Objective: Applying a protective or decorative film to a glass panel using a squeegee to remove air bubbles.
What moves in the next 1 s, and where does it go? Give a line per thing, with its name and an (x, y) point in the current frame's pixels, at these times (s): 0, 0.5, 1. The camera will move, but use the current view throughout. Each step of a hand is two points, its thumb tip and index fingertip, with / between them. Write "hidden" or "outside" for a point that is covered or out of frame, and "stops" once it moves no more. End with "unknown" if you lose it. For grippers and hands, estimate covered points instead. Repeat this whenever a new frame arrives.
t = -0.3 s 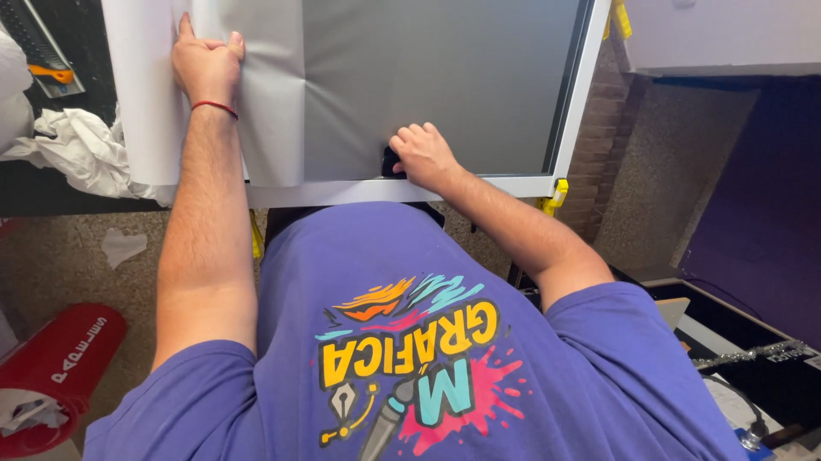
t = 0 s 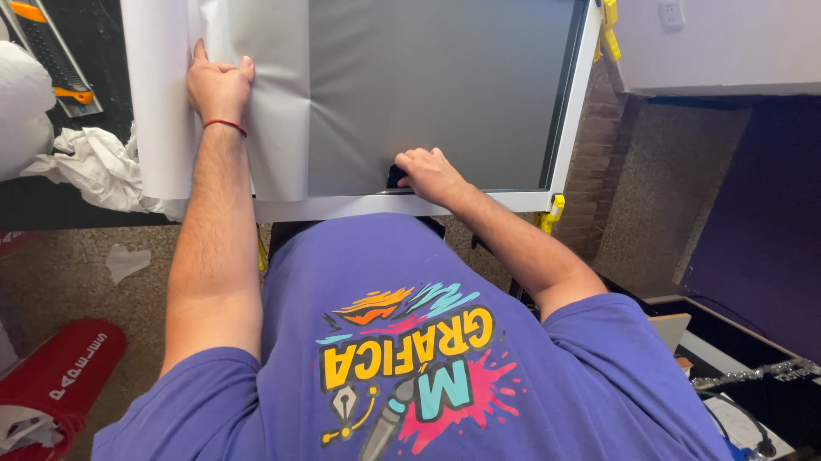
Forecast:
black squeegee: (398, 175) (441, 10) (404, 145)
left hand: (250, 64)/(222, 57) (244, 69)/(192, 50) (246, 71)/(199, 53)
right hand: (399, 179)/(406, 169) (438, 4)/(456, 4) (400, 145)/(409, 132)

